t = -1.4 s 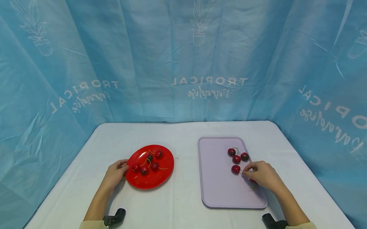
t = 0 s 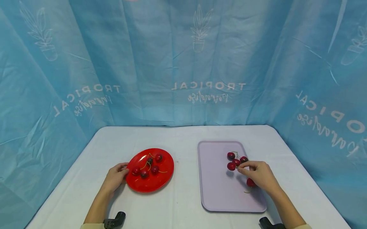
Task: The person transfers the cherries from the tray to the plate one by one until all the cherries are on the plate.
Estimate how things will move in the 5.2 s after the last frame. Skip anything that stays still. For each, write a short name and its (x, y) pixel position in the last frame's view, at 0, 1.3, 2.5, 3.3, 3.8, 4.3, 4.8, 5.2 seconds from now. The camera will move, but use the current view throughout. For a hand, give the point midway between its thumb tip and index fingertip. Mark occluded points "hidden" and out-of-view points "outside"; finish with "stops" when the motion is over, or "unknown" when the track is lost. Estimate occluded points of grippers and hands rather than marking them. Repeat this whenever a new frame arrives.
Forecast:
red cherry: (231, 166) (219, 162) (204, 158) (188, 161) (181, 162) (173, 163) (166, 162) (163, 164)
right hand: (240, 170) (226, 165) (211, 160) (195, 162) (187, 162) (179, 162) (172, 162) (169, 162)

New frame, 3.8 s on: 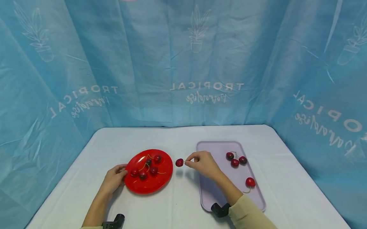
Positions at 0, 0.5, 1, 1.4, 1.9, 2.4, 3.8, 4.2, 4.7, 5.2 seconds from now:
red cherry: (179, 163) (171, 164) (165, 163) (162, 165) (160, 164) stops
right hand: (186, 163) (178, 163) (170, 163) (167, 163) (165, 164) (164, 166) (181, 168) (184, 167) (191, 169) (201, 169)

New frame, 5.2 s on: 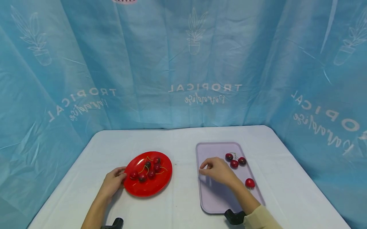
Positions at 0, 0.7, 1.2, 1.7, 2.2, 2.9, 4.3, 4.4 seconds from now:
right hand: (201, 171) (211, 174) (218, 177) (226, 180) (233, 184) (249, 189) (253, 190) (253, 190)

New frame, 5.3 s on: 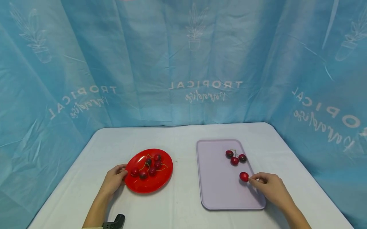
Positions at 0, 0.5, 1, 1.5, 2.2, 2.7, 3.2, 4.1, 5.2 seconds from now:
bright red cherry: (244, 177) (237, 172) (228, 171) (219, 170) (207, 166) (199, 163) (188, 164) (168, 171) (151, 179)
right hand: (250, 181) (243, 175) (234, 172) (225, 171) (214, 167) (205, 164) (194, 165) (173, 170) (156, 179)

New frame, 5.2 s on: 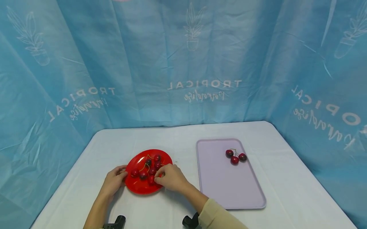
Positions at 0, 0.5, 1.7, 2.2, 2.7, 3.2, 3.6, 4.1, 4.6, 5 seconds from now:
right hand: (156, 180) (159, 179) (181, 168) (189, 166) (200, 163) (207, 159) (216, 154) (224, 151) (233, 148) (237, 151)

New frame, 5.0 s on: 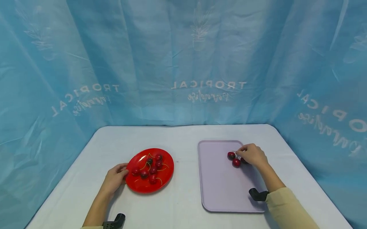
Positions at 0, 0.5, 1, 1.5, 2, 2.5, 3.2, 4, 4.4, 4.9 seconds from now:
pair of dark red cherries: (237, 158) (237, 157) (237, 158) (237, 155) (232, 152) (225, 151) (216, 152) (198, 156) (190, 157) (183, 157)
right hand: (239, 153) (242, 156) (242, 157) (242, 153) (234, 148) (225, 147) (216, 147) (198, 152) (190, 153) (182, 154)

